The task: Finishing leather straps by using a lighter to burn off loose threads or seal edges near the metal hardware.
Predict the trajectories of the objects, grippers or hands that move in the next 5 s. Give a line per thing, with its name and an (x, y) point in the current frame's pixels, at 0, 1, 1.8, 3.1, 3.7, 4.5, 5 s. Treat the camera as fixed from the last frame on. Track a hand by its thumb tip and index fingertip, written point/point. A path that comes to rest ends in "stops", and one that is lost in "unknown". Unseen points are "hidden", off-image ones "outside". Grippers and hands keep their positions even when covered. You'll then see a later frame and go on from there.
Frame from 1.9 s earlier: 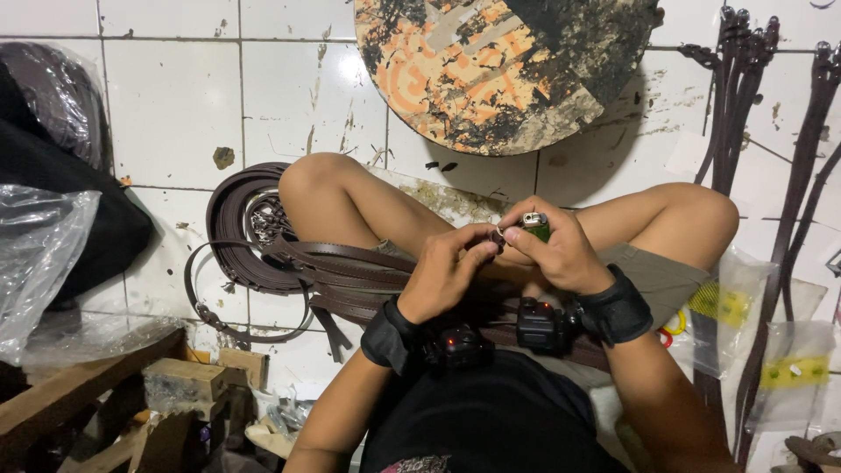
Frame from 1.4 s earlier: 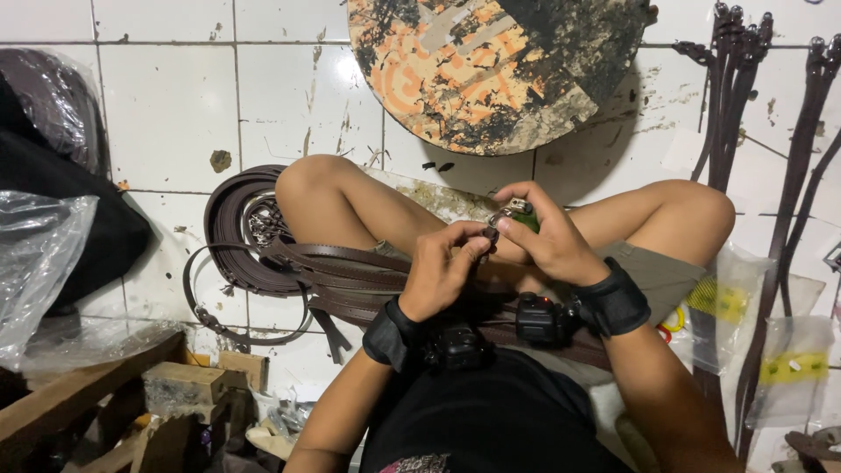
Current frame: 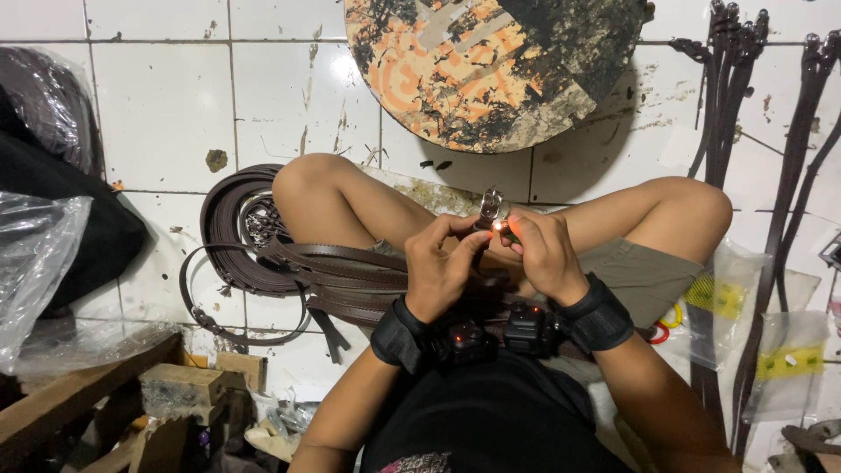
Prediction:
green lighter: (510, 234) (537, 221) (550, 242) (544, 233) (634, 220) outside outside
brown leather strap with metal clasp: (481, 227) (493, 227) (493, 232) (495, 229) (504, 216) (528, 115) outside
left hand: (484, 231)/(474, 219) (487, 233)/(489, 215) (487, 241)/(489, 225) (479, 231)/(483, 218) (453, 222)/(453, 235) (185, 62)/(170, 70) outside
right hand: (518, 216)/(513, 241) (513, 225)/(504, 199) (518, 240)/(516, 227) (504, 240)/(504, 224) (632, 197)/(631, 189) outside outside

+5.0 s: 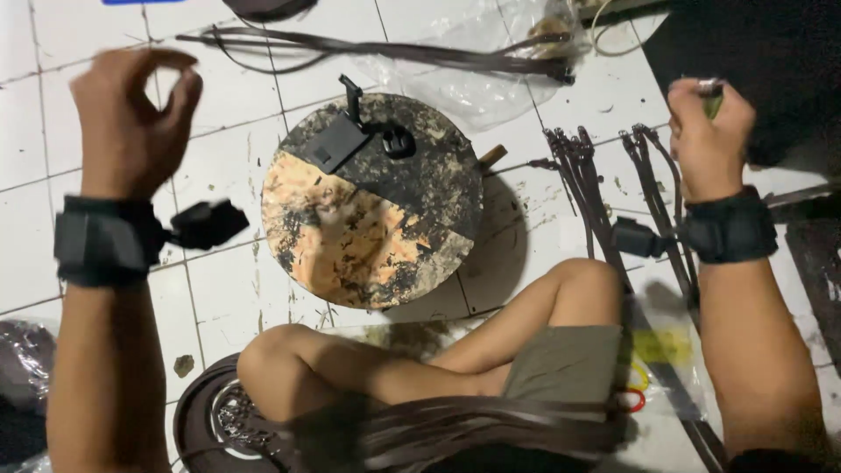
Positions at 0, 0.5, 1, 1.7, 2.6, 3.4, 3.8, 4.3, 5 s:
green lighter: (711, 99) (676, 390) (621, 392) (498, 303) (443, 351) (468, 335) (454, 349) (473, 351) (507, 346)
brown leather strap with metal clasp: hidden (582, 402) (568, 387) (425, 329) (348, 310) (347, 304) (368, 303) (386, 327) (410, 324)
left hand: (191, 74)/(179, 53) (493, 335)/(493, 325) (530, 356)/(533, 349) (432, 355)/(445, 319) (406, 322)/(416, 313) (410, 322)/(417, 314) (425, 330)/(428, 323) (376, 308)/(388, 316) (419, 301)/(447, 291)
right hand: (689, 93)/(694, 91) (656, 382)/(654, 384) (603, 408)/(606, 385) (479, 316)/(483, 296) (427, 337)/(427, 322) (442, 337)/(440, 326) (434, 339)/(434, 323) (447, 340)/(449, 330) (483, 356)/(480, 348)

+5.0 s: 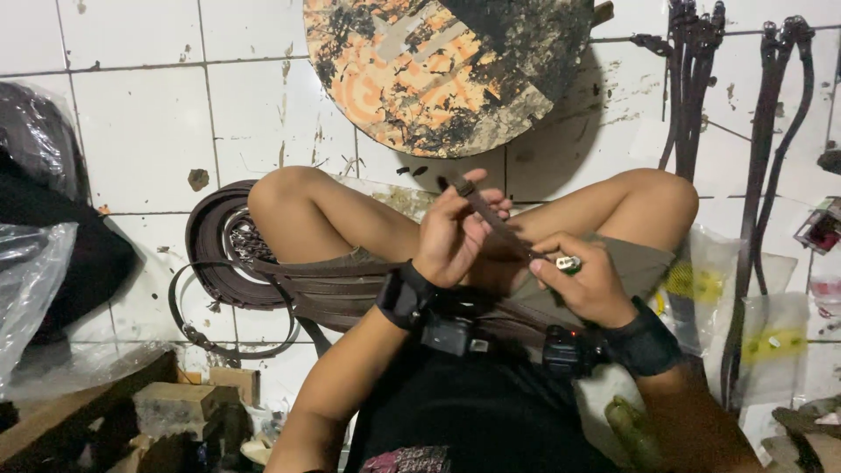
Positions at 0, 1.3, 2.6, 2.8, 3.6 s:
green lighter: (565, 263) (560, 256) (655, 284) (663, 282) (597, 258)
brown leather strap with metal clasp: (489, 217) (476, 216) (494, 241) (483, 234) (386, 221)
left hand: (482, 191)/(517, 187) (442, 178)/(472, 171) (480, 200)/(518, 230) (496, 209)/(523, 239) (242, 178)/(266, 158)
right hand: (535, 268)/(532, 258) (532, 261)/(528, 259) (627, 299)/(614, 280) (643, 294)/(625, 282) (570, 265)/(570, 260)

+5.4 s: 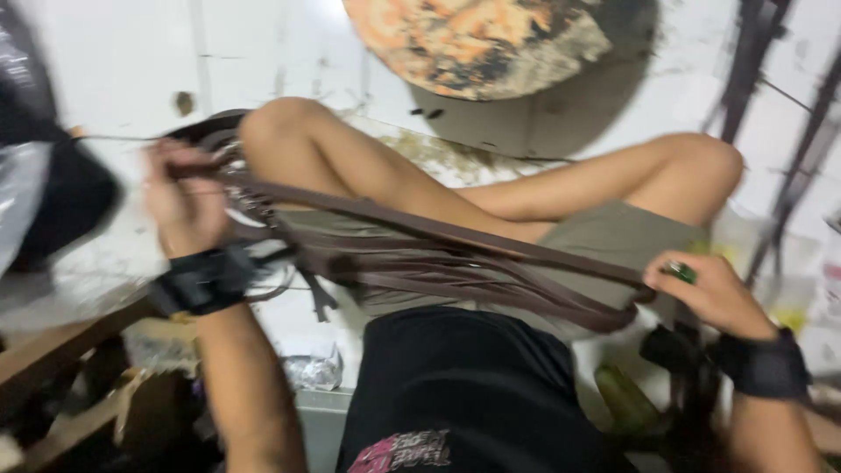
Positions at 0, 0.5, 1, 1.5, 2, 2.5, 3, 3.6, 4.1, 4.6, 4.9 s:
green lighter: (679, 272) (664, 267) (706, 237) (715, 216) (569, 195) (567, 187) (558, 192) (545, 201) (537, 205) stops
brown leather strap with metal clasp: (401, 221) (370, 224) (438, 221) (399, 239) stops
small brown leather keeper loop: hidden hidden hidden hidden (515, 194) (533, 197) (522, 192) (516, 186) (517, 191) stops
right hand: (655, 277)/(655, 280) (645, 273)/(649, 273) (682, 239)/(695, 232) (688, 212)/(696, 203) (543, 195)/(534, 188) (545, 193)/(531, 200) (533, 196)/(526, 195) (564, 174)/(534, 186) (547, 179)/(530, 192) stops

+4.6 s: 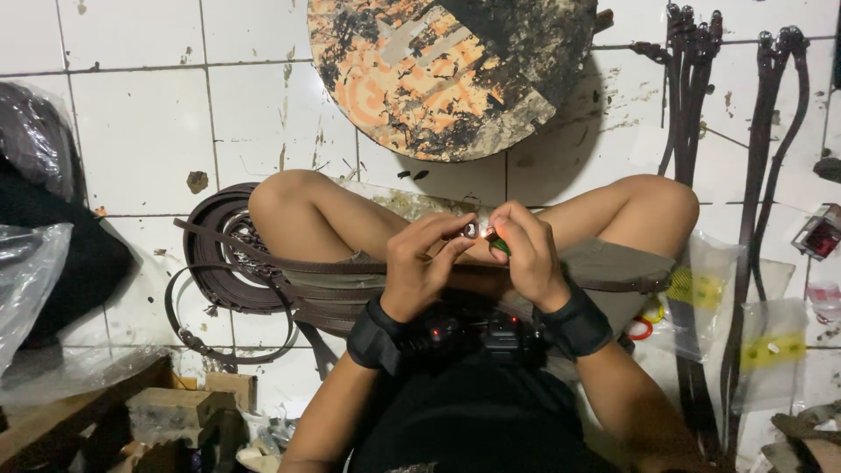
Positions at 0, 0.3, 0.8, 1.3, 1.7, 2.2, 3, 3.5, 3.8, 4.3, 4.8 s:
green lighter: (498, 243) (498, 245) (490, 243) (512, 235) (518, 236) (501, 245) (508, 235) (523, 231) (517, 226) (519, 231) (496, 249)
small brown leather keeper loop: (469, 230) (473, 232) (477, 238) (477, 235) (476, 232) (480, 235) (480, 237) (487, 234) (484, 235) (488, 245) (483, 249)
left hand: (467, 240)/(467, 215) (468, 242)/(470, 217) (471, 248)/(475, 225) (472, 247)/(471, 220) (473, 245)/(469, 220) (483, 246)/(470, 229) (481, 247)/(461, 234) (475, 248)/(471, 221) (475, 246)/(472, 221) (480, 260)/(477, 228) (484, 262)/(476, 238)
right hand: (503, 219)/(494, 233) (502, 220)/(494, 234) (489, 232)/(478, 230) (491, 240)/(487, 235) (514, 222)/(499, 236) (505, 223)/(487, 233) (516, 215)/(495, 228) (500, 234)/(492, 231) (501, 233)/(493, 230) stops

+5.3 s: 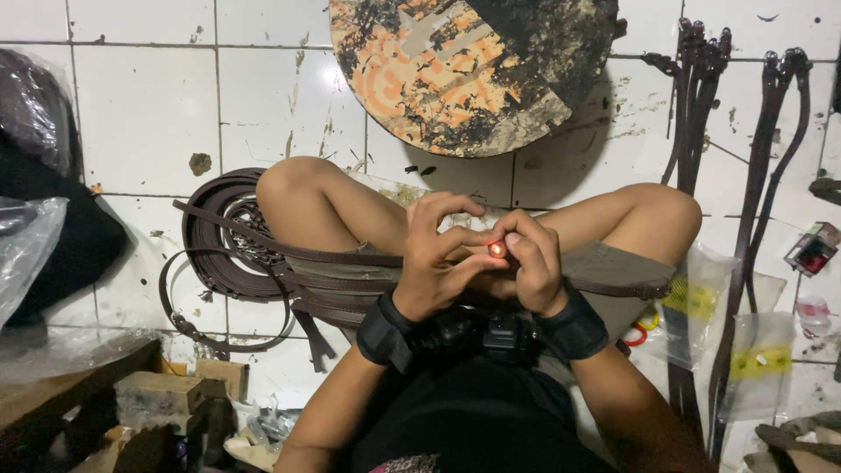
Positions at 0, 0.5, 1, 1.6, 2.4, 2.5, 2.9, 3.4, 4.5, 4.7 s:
green lighter: (507, 252) (506, 255) (529, 239) (513, 154) (717, 298) (690, 311) (673, 319) (609, 292) (600, 268) (601, 263)
brown leather strap with metal clasp: (381, 261) (381, 261) (381, 261) (381, 261) (443, 263) (453, 265) (493, 261) (462, 268) (461, 256) (459, 257)
small brown leather keeper loop: (495, 248) (494, 251) (492, 242) (480, 196) (463, 136) stops
left hand: (500, 261)/(491, 237) (497, 262)/(489, 238) (493, 257)/(489, 228) (409, 221)/(412, 212) (409, 225)/(407, 240) (438, 222)/(443, 218) (561, 275)/(570, 252) (557, 293)/(576, 265) (540, 272)/(545, 261) (533, 263)/(538, 239)
right hand: (516, 239)/(499, 240) (515, 239)/(499, 241) (514, 242)/(503, 234) (488, 146)/(493, 144) (700, 284)/(699, 283) (679, 300)/(688, 291) (640, 307)/(648, 299) (577, 300)/(576, 310) (559, 277)/(561, 283) (551, 273)/(554, 252)

